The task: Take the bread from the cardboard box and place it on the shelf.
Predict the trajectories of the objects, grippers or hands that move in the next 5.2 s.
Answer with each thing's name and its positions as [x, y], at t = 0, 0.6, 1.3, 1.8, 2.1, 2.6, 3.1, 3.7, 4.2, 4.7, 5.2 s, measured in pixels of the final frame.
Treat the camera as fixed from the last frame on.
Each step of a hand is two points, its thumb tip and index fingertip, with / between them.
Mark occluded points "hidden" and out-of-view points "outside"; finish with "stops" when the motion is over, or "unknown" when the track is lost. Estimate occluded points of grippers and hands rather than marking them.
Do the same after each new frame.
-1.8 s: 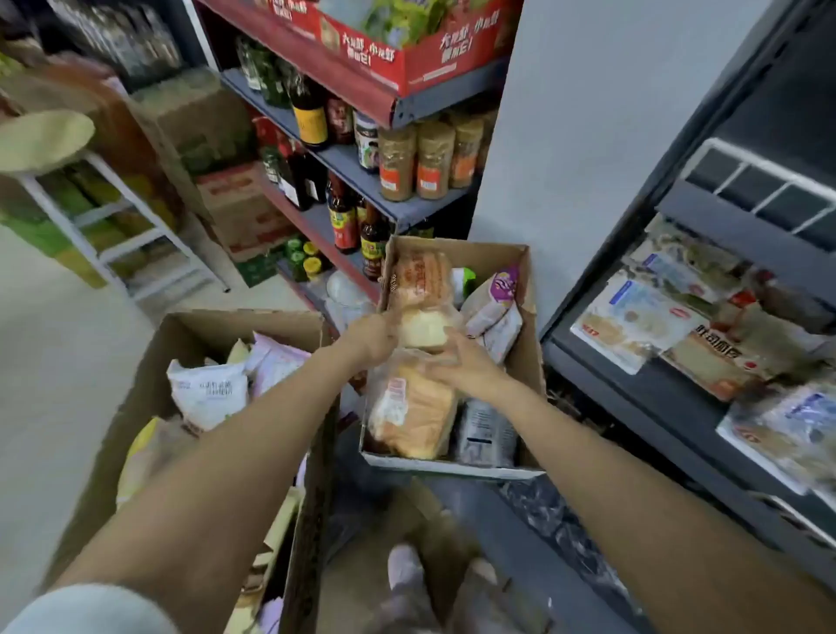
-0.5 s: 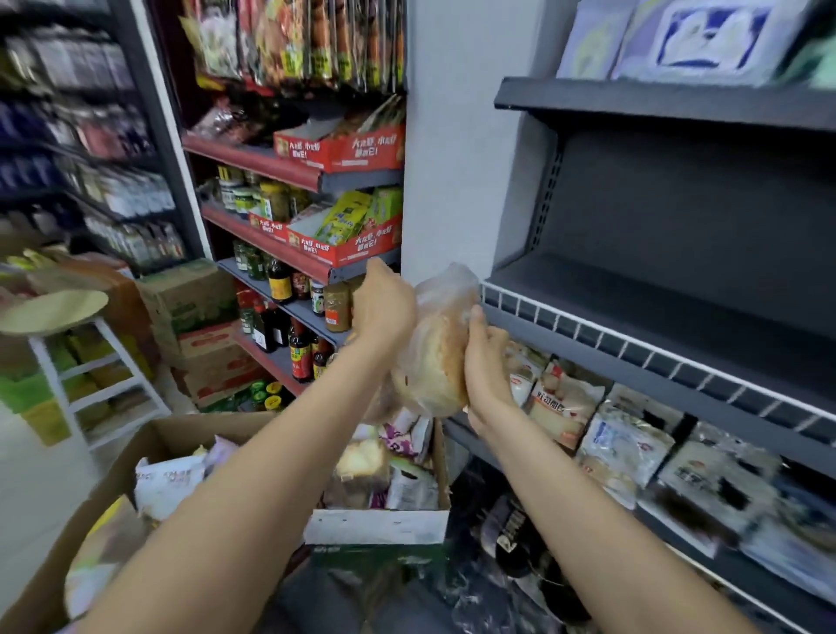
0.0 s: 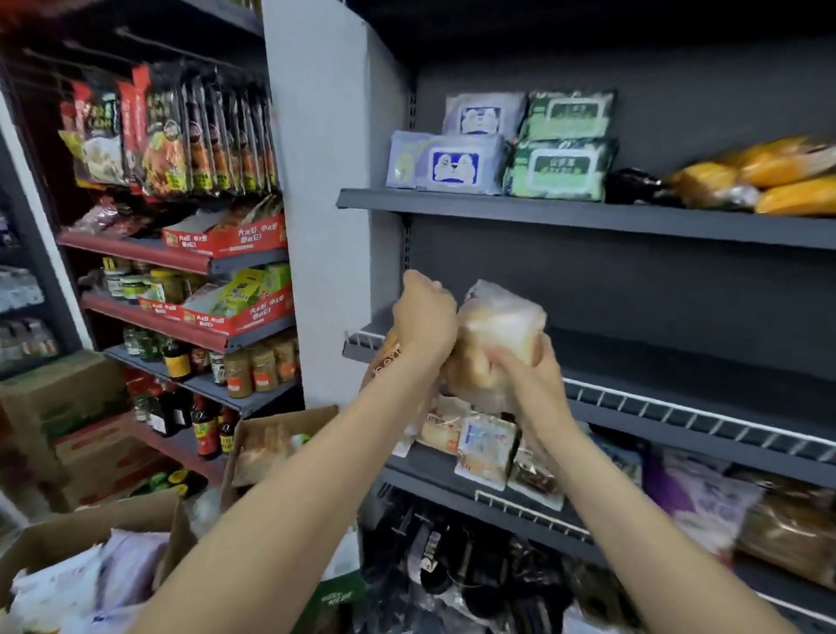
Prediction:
clear bag of bread with red lettering: [496, 342] outside outside outside outside outside outside stops
clear bag of bread with red lettering: [392, 366] [824, 364] outside outside outside outside outside outside outside outside outside
left hand: [428, 288]/[439, 285] [749, 253]/[754, 271] outside outside outside outside outside outside outside outside outside
right hand: [482, 343]/[506, 319] outside outside outside outside outside outside outside outside outside outside

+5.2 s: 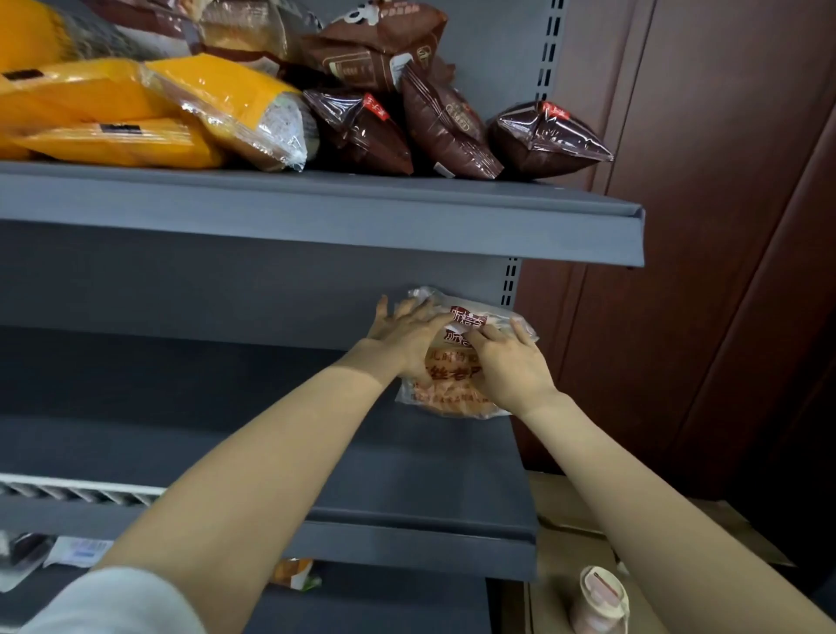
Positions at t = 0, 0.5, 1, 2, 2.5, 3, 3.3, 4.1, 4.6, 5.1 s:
clear bag of bread with red lettering: [455, 373] [474, 355] stops
clear bag of bread with red lettering: hidden hidden outside outside outside outside outside outside hidden [106, 478]
clear bag of bread with red lettering: hidden hidden outside outside outside outside outside outside outside [117, 384]
left hand: [429, 387]/[451, 306] [268, 343]/[276, 327] outside outside outside outside outside outside outside [7, 355]/[16, 339]
right hand: [484, 362]/[461, 316] [311, 366]/[303, 331] outside outside outside outside outside outside outside [191, 479]/[249, 437]

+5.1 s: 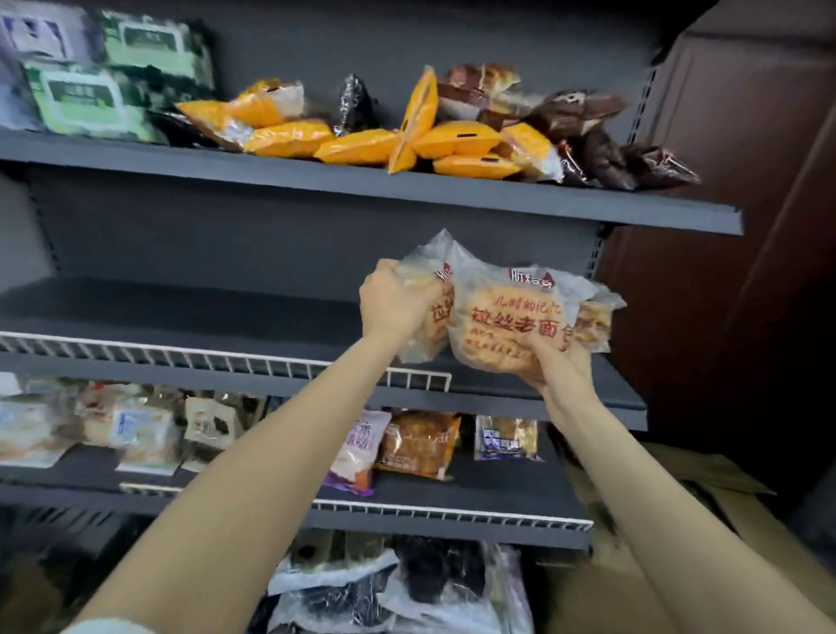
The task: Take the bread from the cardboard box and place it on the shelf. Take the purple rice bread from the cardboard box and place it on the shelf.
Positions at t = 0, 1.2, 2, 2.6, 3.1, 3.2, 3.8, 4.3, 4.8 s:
clear bag of bread with red lettering: [516, 320] [619, 327] [602, 363] [591, 356] stops
clear bag of bread with red lettering: [428, 301] [537, 314] [574, 326] stops
left hand: [448, 269]/[409, 267] [555, 282]/[558, 298] [608, 356]/[563, 301] [388, 345]/[390, 347] outside outside outside outside outside
right hand: [518, 336]/[528, 323] [635, 348]/[638, 333] [606, 388]/[606, 333] [430, 365]/[415, 357] outside outside outside outside outside

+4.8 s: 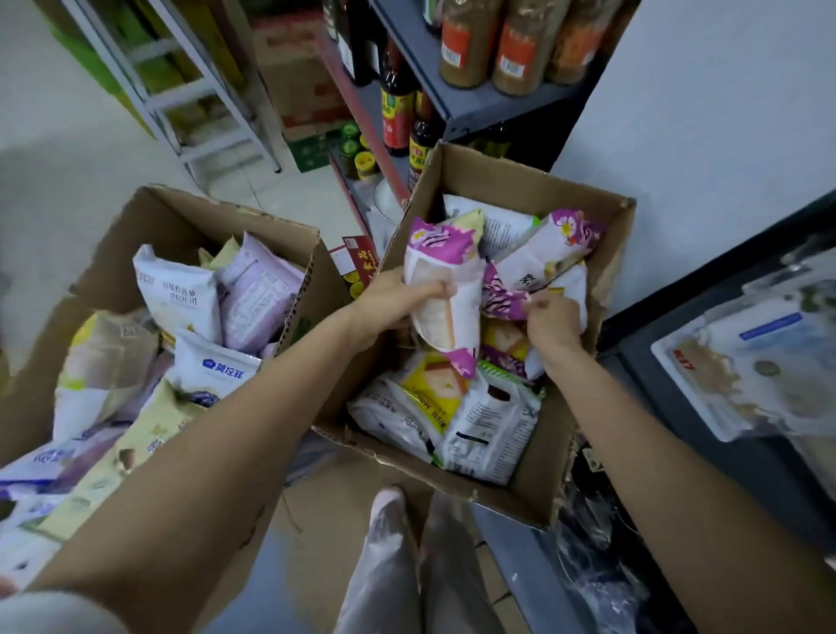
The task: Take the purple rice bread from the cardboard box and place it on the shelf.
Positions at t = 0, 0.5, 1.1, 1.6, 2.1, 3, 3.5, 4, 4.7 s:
purple and white rice bread pack: [447, 294] [373, 348] hidden hidden hidden hidden hidden hidden hidden
left hand: [459, 295]/[450, 282] [393, 313]/[459, 273] unknown
right hand: [533, 302]/[517, 306] [611, 257]/[582, 280] unknown

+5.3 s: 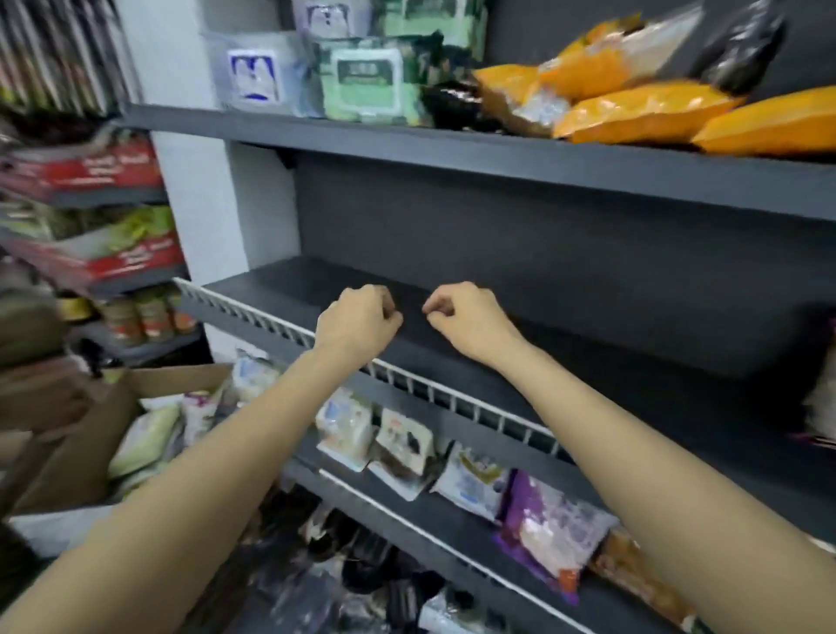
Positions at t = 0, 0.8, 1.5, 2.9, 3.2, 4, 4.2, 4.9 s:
purple and white rice bread pack: hidden [166, 438] [192, 456] [109, 384] [32, 363] [403, 404] [607, 415] outside
purple and white rice bread pack: [200, 416] [200, 416] [199, 410] [60, 381] outside [297, 428] [470, 424] [680, 389]
left hand: [394, 311]/[392, 311] [134, 400]/[130, 405] [181, 399]/[186, 399] [61, 361]/[48, 362] [3, 333]/outside [323, 285]/[320, 283] [504, 296]/[488, 302] [720, 270]/[750, 278]
right hand: [433, 315]/[421, 316] [165, 416]/[185, 400] [204, 423]/[214, 412] [121, 353]/[126, 353] [46, 311]/[31, 317] [396, 357]/[406, 364] [615, 366]/[610, 363] outside

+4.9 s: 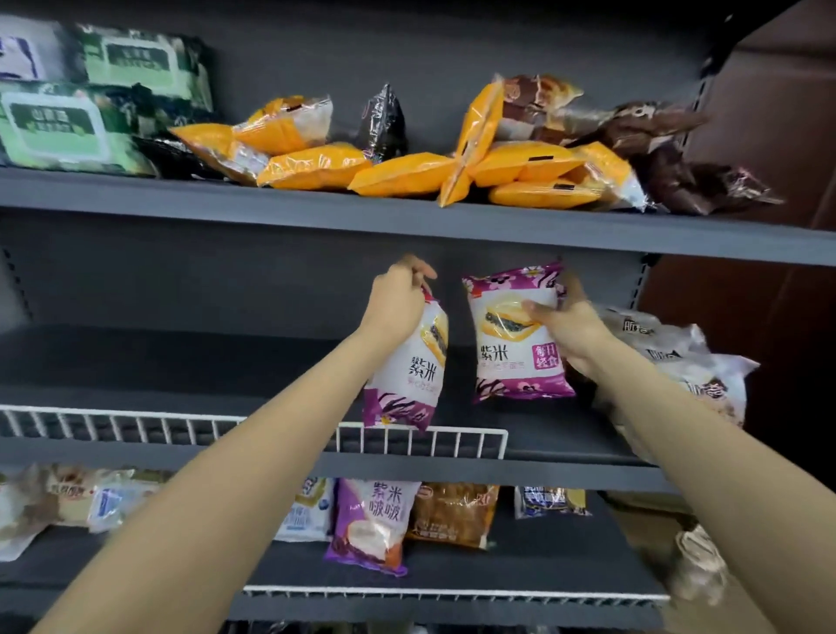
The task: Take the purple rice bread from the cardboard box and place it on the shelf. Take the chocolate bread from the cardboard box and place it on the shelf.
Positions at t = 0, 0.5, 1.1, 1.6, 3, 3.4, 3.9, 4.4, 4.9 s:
purple and white rice bread pack: [517, 335] [547, 319] [561, 349] [578, 392] hidden hidden hidden hidden hidden
purple and white rice bread pack: [409, 363] [482, 343] [493, 351] [572, 333] hidden hidden hidden hidden hidden
left hand: [405, 273]/[426, 275] [449, 273]/[476, 268] [472, 275]/[500, 274] [578, 296]/[547, 275] [36, 463]/[32, 484] outside outside outside outside
right hand: [522, 304]/[545, 273] [556, 292]/[570, 281] [581, 313]/[581, 271] [560, 308]/[568, 281] [105, 445]/[84, 450] outside outside outside outside

